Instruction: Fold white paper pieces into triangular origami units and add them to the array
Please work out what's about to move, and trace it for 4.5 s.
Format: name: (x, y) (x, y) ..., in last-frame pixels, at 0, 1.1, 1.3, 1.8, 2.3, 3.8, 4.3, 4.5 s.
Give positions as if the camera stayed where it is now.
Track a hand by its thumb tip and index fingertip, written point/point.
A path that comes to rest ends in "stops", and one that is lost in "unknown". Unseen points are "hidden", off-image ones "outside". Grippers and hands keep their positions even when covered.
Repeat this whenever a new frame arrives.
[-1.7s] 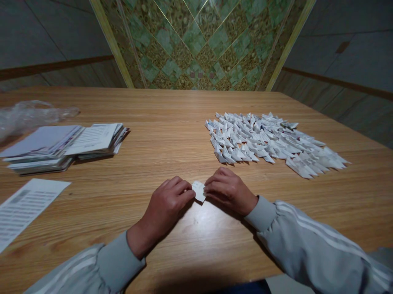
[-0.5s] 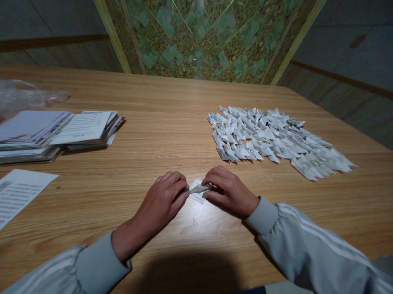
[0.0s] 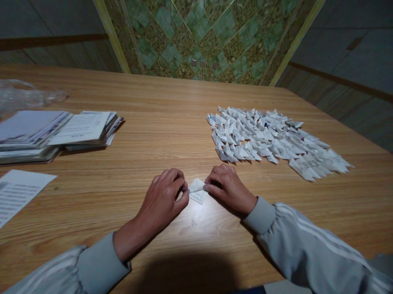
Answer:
white folded paper boat: (197, 191) (199, 191) (201, 191) (197, 192) (198, 191) (201, 193) (187, 195) (191, 204)
left hand: (184, 189)/(185, 192) (194, 195)/(199, 191) (193, 197)/(199, 192) (193, 201)/(198, 192) (192, 194)/(192, 195) (194, 189)/(192, 184) (189, 186)/(190, 182) (195, 190)/(196, 183)
right hand: (203, 187)/(207, 187) (203, 186)/(210, 184) (207, 184)/(211, 182) (200, 196)/(199, 190) (202, 197)/(199, 190) (200, 193)/(207, 200) (205, 200)/(195, 178) (201, 200)/(198, 195)

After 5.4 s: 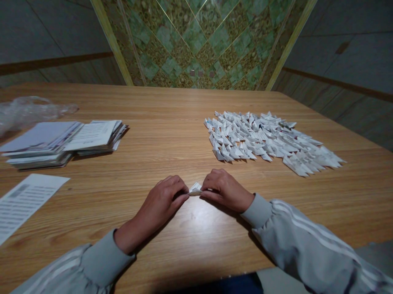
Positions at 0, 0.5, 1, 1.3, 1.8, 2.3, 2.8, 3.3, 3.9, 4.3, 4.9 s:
white folded paper boat: (195, 189) (195, 190) (196, 190) (198, 189) (195, 186) (195, 182) (194, 185) (195, 188) (197, 190) (199, 175) (198, 181)
left hand: (188, 194)/(187, 198) (188, 192)/(186, 196) (187, 192)/(186, 192) (190, 193)/(194, 192) (193, 189)/(192, 191) (191, 183)/(192, 186) (191, 181)/(191, 186) (193, 185)/(191, 190) (193, 182)/(192, 190) (191, 182)/(190, 184) (199, 180)/(198, 181)
right hand: (199, 195)/(202, 195) (200, 191)/(205, 192) (201, 193)/(207, 190) (203, 192)/(203, 186) (194, 190)/(198, 188) (195, 187)/(196, 186) (195, 185)/(195, 190) (194, 188)/(196, 196) (196, 186)/(195, 198) (201, 175)/(199, 176) (201, 179)/(193, 175)

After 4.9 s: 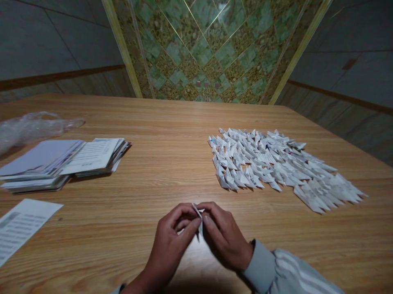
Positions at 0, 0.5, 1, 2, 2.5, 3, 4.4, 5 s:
white folded paper boat: (200, 220) (199, 220) (200, 220) (196, 218) (195, 221) (199, 226) (198, 226) (198, 232)
left hand: (200, 219)/(199, 219) (203, 227)/(199, 223) (202, 224)/(196, 219) (196, 214)/(191, 210) (201, 223)/(198, 219) (201, 224)/(200, 232) (196, 222)/(195, 232) (197, 222)/(199, 233)
right hand: (203, 219)/(194, 211) (199, 221)/(198, 213) (200, 215)/(199, 211) (206, 221)/(198, 223) (197, 218)/(201, 226) (200, 213)/(204, 223) (198, 219)/(200, 224) (196, 228)/(200, 228)

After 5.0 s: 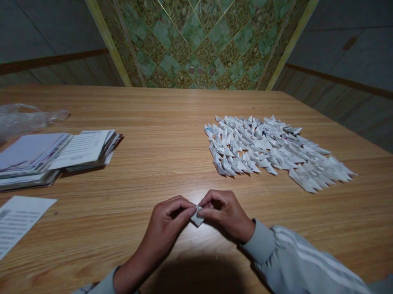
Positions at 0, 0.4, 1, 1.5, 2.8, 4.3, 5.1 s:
white folded paper boat: (197, 216) (198, 209) (195, 195) (193, 203) (191, 201) (193, 200) (307, 191)
left hand: (196, 207)/(198, 217) (190, 203)/(190, 212) (177, 192)/(176, 196) (180, 195)/(177, 199) (189, 199)/(179, 197) (181, 195)/(175, 189) (187, 198)/(183, 188)
right hand: (195, 213)/(199, 213) (201, 201)/(204, 204) (212, 191)/(212, 194) (195, 215)/(197, 212) (201, 204)/(202, 193) (207, 202)/(207, 205) (317, 195)/(313, 202)

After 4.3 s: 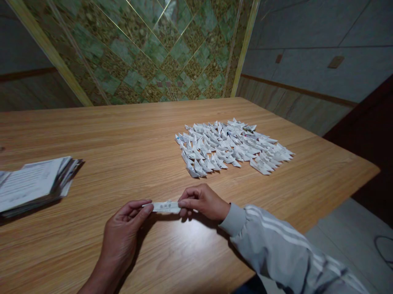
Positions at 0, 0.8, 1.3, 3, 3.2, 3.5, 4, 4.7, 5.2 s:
white folded paper boat: (166, 208) (259, 174) (253, 168) stops
white printed paper sheet: (28, 183) (28, 183) (28, 183) (28, 183) outside outside outside (163, 215) (170, 211)
left hand: (153, 206)/(148, 203) (159, 207)/(157, 200) (158, 207)/(157, 201) (29, 203)/(31, 190) (25, 202)/(29, 195) (26, 201)/(31, 196) (2, 187)/(15, 189) (165, 241)/(167, 228) (164, 228)/(161, 202)
right hand: (176, 205)/(180, 209) (268, 176)/(269, 182) (263, 171)/(264, 176) (165, 220)/(170, 228) (164, 222)/(171, 230) (163, 224)/(169, 230) (164, 223)/(168, 229) (182, 220)/(184, 224) (183, 209)/(191, 212)

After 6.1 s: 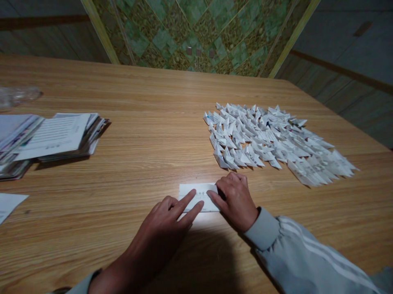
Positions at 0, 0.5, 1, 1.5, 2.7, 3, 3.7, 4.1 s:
left hand: (176, 215)/(199, 207) (180, 219)/(200, 206) (190, 243)/(203, 209) (172, 244)/(181, 217) (181, 224)/(194, 216) (179, 218)/(192, 216) (179, 218)/(194, 213) (176, 219)/(197, 213)
right hand: (209, 190)/(217, 197) (209, 190)/(214, 193) (204, 200)/(199, 177) (209, 198)/(201, 177) (206, 210)/(204, 205) (208, 199)/(213, 203) (204, 194)/(213, 195) (205, 194)/(212, 194)

